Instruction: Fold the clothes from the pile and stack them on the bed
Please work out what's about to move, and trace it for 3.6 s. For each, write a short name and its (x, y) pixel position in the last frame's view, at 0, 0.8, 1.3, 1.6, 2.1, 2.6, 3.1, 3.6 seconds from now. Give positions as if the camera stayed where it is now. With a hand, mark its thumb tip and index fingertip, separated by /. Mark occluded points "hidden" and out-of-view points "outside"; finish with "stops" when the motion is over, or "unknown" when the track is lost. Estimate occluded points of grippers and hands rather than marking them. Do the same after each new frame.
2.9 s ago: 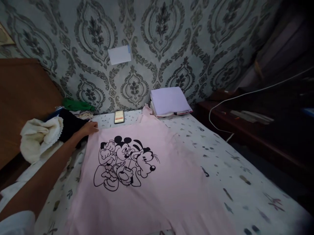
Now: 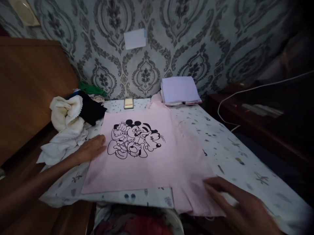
left hand: (104, 148)/(102, 148) (104, 130)/(103, 128) (114, 117)/(115, 114) (113, 116)/(115, 115) (104, 118)/(106, 121) unknown
right hand: (190, 180)/(187, 177) (148, 107)/(147, 105) unknown

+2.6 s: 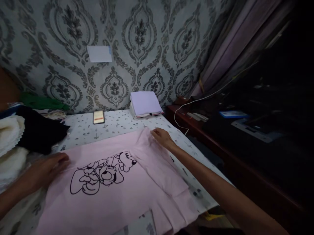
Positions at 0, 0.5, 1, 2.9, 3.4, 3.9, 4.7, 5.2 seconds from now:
pink cartoon-print T-shirt: (118, 180) (118, 176) (116, 177) (118, 183) (119, 187) (124, 183) (128, 179) (127, 180)
right hand: (151, 131)/(154, 135) (149, 127)/(154, 128) unknown

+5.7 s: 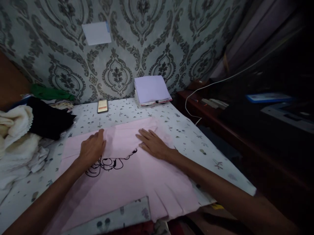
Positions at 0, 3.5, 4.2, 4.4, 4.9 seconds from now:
pink cartoon-print T-shirt: (128, 163) (116, 148) (124, 143) stops
right hand: (140, 145)/(134, 136) (165, 135)/(164, 135) (167, 138)/(164, 133) (169, 139)/(165, 134) (151, 145)/(146, 135)

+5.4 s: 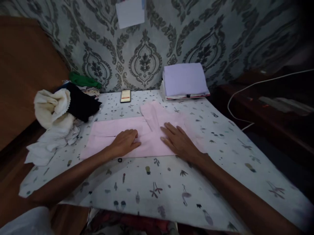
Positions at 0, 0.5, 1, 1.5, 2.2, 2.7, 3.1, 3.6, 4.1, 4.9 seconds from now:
pink cartoon-print T-shirt: (142, 137) (144, 136) (140, 136) (140, 137) (142, 136) (142, 138) (134, 137) (140, 138) (141, 139) (138, 137)
left hand: (139, 142)/(135, 140) (111, 137)/(107, 138) (92, 137)/(89, 140) (87, 141)/(87, 143) (108, 145)/(103, 133) (115, 126)/(112, 119) (113, 119)/(111, 113) (158, 106)/(162, 107) (135, 120)/(142, 124) (145, 121)/(143, 123)
right hand: (163, 137)/(160, 127) (161, 139)/(159, 127) (165, 137)/(164, 128) (166, 140)/(163, 130) (167, 143)/(162, 130) (127, 128)/(129, 119) (140, 126)/(139, 121) (185, 136)/(179, 137) (188, 136)/(183, 136) (188, 136)/(183, 135)

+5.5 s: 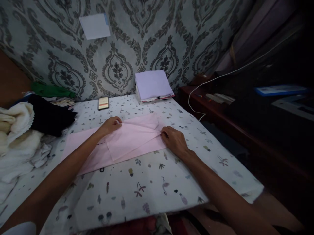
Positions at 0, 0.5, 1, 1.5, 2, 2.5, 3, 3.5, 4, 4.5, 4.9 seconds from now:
left hand: (121, 124)/(121, 124) (122, 137)/(125, 134) (125, 146)/(128, 137) (113, 139)/(111, 128) (112, 135)/(110, 126) (84, 139)/(82, 131) (84, 138)/(81, 130) (77, 145)/(78, 136) (93, 163)/(95, 146) (73, 135)/(74, 132) (72, 133)/(68, 133)
right hand: (164, 134)/(161, 134) (164, 130)/(161, 131) (163, 128)/(156, 122) (132, 138)/(133, 127) (116, 136)/(118, 126) (126, 127)/(129, 119) (146, 117)/(147, 112) (146, 135)/(147, 125) (120, 154)/(119, 140) (64, 185)/(64, 171) (63, 174)/(58, 172)

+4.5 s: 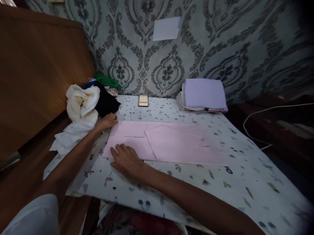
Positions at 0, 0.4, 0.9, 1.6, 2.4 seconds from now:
pink cartoon-print T-shirt: (159, 142) (158, 140) (179, 141) (180, 143) (177, 143)
left hand: (117, 121)/(117, 119) (118, 120)/(116, 119) (159, 112)/(157, 109) (165, 123)/(166, 120) (167, 122)/(167, 120)
right hand: (112, 162)/(112, 150) (112, 152)/(108, 149) (164, 150)/(161, 149) (176, 157)/(168, 144) (178, 144)/(175, 136)

